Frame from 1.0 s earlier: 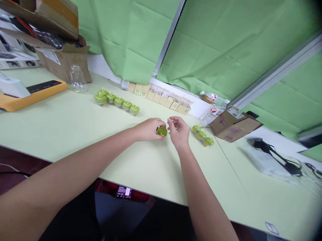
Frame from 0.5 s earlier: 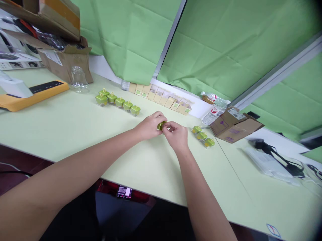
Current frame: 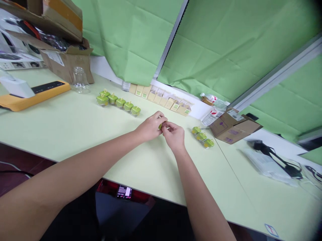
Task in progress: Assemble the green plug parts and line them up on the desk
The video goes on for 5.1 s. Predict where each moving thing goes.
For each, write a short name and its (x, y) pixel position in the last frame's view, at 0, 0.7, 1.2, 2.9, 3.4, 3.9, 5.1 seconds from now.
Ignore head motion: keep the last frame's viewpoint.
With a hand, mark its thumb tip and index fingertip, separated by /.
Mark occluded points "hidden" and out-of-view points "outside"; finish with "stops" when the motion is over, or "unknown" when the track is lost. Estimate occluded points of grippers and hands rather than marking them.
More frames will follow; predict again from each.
green plastic plug cap: (161, 126) (160, 126) (161, 124) (160, 124) (161, 124) (165, 127) (167, 123)
left hand: (161, 128)/(167, 126) (160, 128)/(166, 125) (163, 127)/(167, 124) (162, 130)/(164, 123) (164, 130)/(165, 123) (165, 131)/(170, 125) (169, 129)/(171, 117)
right hand: (164, 127)/(161, 127) (164, 125)/(159, 125) (164, 125)/(161, 124) (121, 192)/(125, 187) (133, 205)/(135, 204) (164, 125)/(164, 127) (172, 120)/(167, 123)

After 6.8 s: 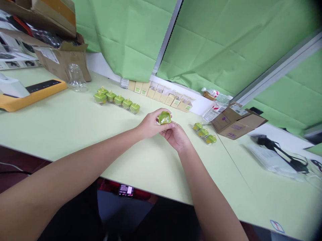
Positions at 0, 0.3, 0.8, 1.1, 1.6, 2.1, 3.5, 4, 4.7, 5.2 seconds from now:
green plastic plug cap: (165, 118) (164, 120) (164, 119) (162, 117) (160, 117) (159, 119) (159, 121) (160, 121) (159, 121) (157, 121)
small white plug insert: hidden hidden hidden hidden (169, 127) (170, 123) (172, 121) (171, 121) (170, 119) (164, 120)
left hand: (173, 125)/(172, 115) (172, 127)/(171, 117) (172, 126)/(170, 115) (171, 123)/(168, 114) (169, 123)/(165, 116) (165, 125)/(164, 116) (165, 127)/(163, 120) (165, 127)/(163, 120) (163, 126)/(164, 118) (159, 124)/(162, 118)
right hand: (165, 123)/(163, 121) (163, 124)/(160, 121) (163, 124)/(161, 122) (167, 122)/(167, 124) (164, 130)/(165, 126) (167, 124)/(170, 121) (168, 121)/(173, 119) (167, 122)/(172, 119) (170, 120)/(172, 116) (164, 123)/(166, 117)

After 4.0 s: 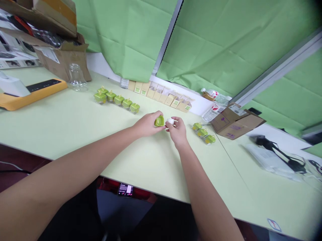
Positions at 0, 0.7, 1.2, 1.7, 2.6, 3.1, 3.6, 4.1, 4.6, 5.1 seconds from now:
small white plug insert: (171, 121) (169, 119) (164, 120) (162, 120) stops
left hand: (164, 127)/(163, 120) (163, 126)/(164, 118) (158, 124)/(162, 118) (157, 123)/(160, 118) (158, 128)/(162, 123) (160, 128)/(162, 124) (160, 129)/(163, 123) (162, 128)/(163, 122) stops
right hand: (167, 122)/(171, 118) (170, 119)/(172, 116) (163, 123)/(165, 117) (160, 124)/(164, 117) (157, 128)/(162, 119) (158, 127)/(162, 119) (157, 128)/(161, 119) (158, 125)/(162, 118) stops

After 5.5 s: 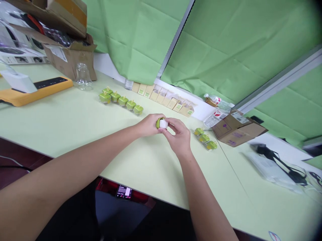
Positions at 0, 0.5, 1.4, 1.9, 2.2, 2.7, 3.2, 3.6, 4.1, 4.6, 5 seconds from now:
green plastic plug cap: (159, 123) (160, 120) (164, 125) (173, 123) (168, 125) (166, 126) (162, 128) (160, 130) (112, 102) stops
clear plastic plug cover: hidden hidden hidden (154, 124) (156, 125) (158, 129) (159, 130) (159, 135) (112, 106) stops
left hand: (165, 130)/(166, 124) (169, 127)/(168, 120) (174, 135)/(175, 120) (158, 109)/(158, 108) (155, 121)/(159, 122) (161, 136)/(163, 126) (163, 138)/(164, 127) (163, 138)/(161, 131) (112, 108)/(113, 102) (122, 105)/(127, 95) (169, 143)/(177, 146)
right hand: (161, 129)/(164, 120) (172, 122)/(178, 117) (164, 126)/(161, 125) (178, 120)/(174, 124) (176, 122)/(172, 124) (172, 123)/(168, 123) (167, 126)/(162, 125) (165, 126)/(165, 123) (176, 121)/(175, 120) (186, 122)/(184, 120) (208, 142)/(212, 140)

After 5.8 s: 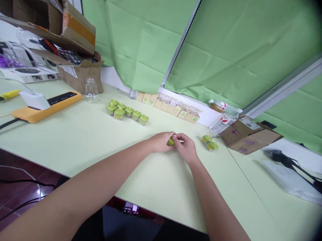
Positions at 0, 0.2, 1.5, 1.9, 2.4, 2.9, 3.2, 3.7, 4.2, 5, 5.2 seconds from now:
green plastic plug cap: (171, 141) (171, 141) (172, 139) (172, 140) (172, 141) (172, 140) (171, 138) (181, 136) (178, 139) (175, 142) (175, 142)
left hand: (177, 149)/(178, 140) (177, 148)/(177, 140) (176, 147)/(175, 139) (177, 147)/(176, 139) (176, 148)/(174, 140) (175, 148)/(174, 140) (174, 149)/(174, 139) (167, 135)/(171, 123) (176, 144)/(183, 138) (175, 145)/(186, 142) (174, 145)/(185, 140)
right hand: (173, 137)/(173, 139) (173, 136)/(172, 138) (173, 136)/(173, 138) (174, 136)/(174, 138) (173, 137)/(174, 139) (173, 137)/(173, 138) (174, 135)/(174, 136) (181, 135)/(182, 135) (177, 139)/(176, 139) (175, 142)/(173, 142) (175, 141)/(173, 140)

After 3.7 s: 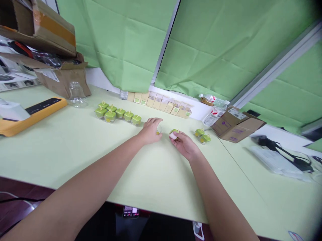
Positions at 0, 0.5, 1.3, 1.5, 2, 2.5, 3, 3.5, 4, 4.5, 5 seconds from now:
green plastic plug cap: (175, 133) (171, 135) (169, 139) (169, 139) (168, 141) (167, 141) (166, 137) (168, 136) stops
small white plug insert: (173, 136) (172, 139) (172, 141) (172, 141) (171, 141) (171, 141) (170, 138) (171, 140) (171, 143) stops
left hand: (161, 133)/(163, 120) (170, 141)/(176, 134) (169, 142)/(180, 138) (169, 142)/(179, 136) (169, 142)/(179, 136) (169, 142)/(179, 136) (169, 141)/(176, 133) (168, 141)/(175, 133) (170, 141)/(175, 133) (170, 142)/(174, 135) (170, 139)/(172, 133)
right hand: (174, 132)/(175, 132) (171, 136)/(169, 136) (169, 139)/(168, 139) (169, 138)/(167, 138) (169, 138)/(168, 139) (169, 138)/(168, 139) (166, 134)/(165, 136) (169, 138)/(167, 137) (171, 143)/(167, 137) (172, 145)/(165, 137) (173, 146)/(167, 139)

